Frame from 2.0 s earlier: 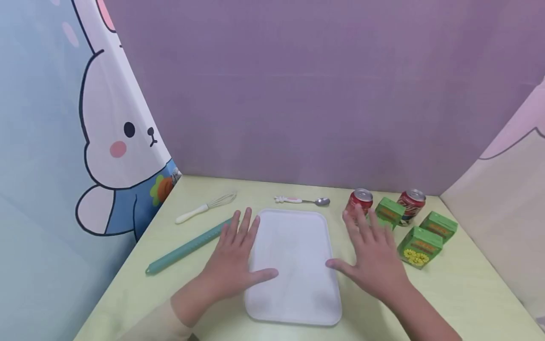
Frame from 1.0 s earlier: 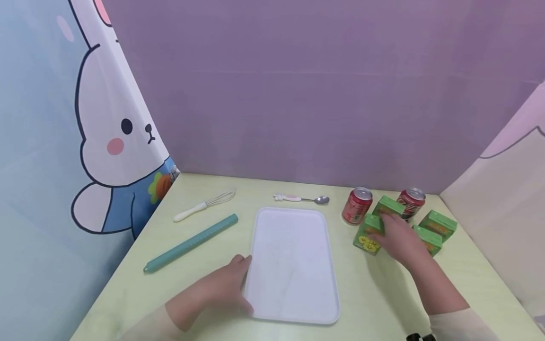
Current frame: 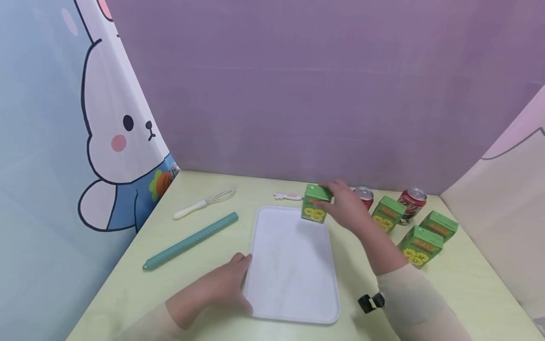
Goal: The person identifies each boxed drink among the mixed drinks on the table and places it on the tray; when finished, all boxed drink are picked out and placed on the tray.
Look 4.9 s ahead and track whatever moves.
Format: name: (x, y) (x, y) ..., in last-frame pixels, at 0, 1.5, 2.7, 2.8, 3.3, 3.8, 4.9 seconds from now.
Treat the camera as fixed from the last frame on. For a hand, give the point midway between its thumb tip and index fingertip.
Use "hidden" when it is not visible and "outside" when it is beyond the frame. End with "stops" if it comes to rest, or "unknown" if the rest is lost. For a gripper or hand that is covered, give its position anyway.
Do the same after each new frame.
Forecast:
green drink carton: (316, 203) (275, 208) stops
green drink carton: (420, 247) (420, 247) (420, 247) (420, 247) (420, 247) (420, 247) (382, 227)
right hand: (315, 195) (278, 190) (419, 194) (425, 200) (424, 232) (421, 238) (387, 217)

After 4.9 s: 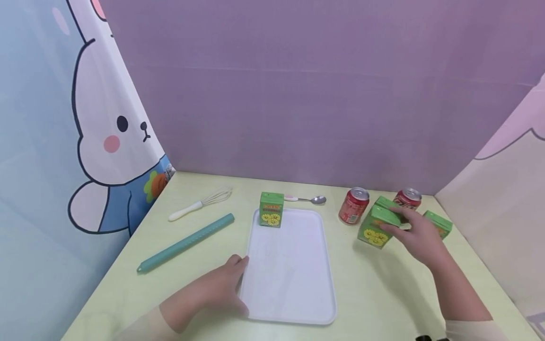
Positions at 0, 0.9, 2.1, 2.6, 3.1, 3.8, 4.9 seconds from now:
green drink carton: (378, 226) (317, 213) (306, 216) stops
green drink carton: (386, 204) (386, 204) (386, 204) (386, 204) (386, 204) (380, 214) (384, 214)
right hand: (383, 217) (318, 205) (307, 206) (320, 196) (377, 181) (385, 200) (386, 205)

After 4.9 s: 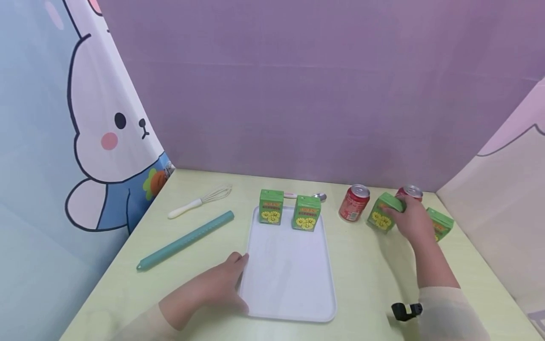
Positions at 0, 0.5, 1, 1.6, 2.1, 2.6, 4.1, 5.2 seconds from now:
green drink carton: (385, 212) (385, 207) (358, 208) (308, 220) (281, 231) (271, 235) stops
right hand: (387, 202) (386, 197) (359, 200) (308, 213) (279, 225) (269, 227) (317, 190) (440, 200)

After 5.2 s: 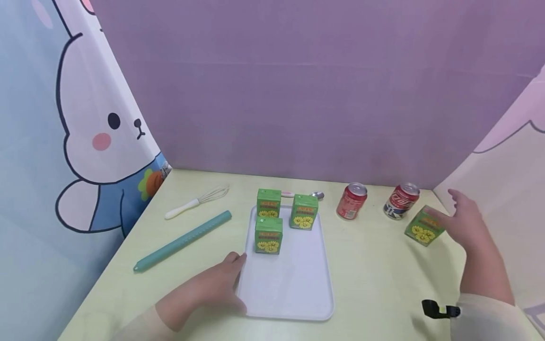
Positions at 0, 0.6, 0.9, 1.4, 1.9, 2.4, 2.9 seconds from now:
green drink carton: (425, 226) (425, 225) (426, 227) (408, 216) (368, 213) (328, 227) (309, 238)
right hand: (439, 197) (431, 213) (431, 216) (409, 207) (368, 206) (327, 221) (307, 232)

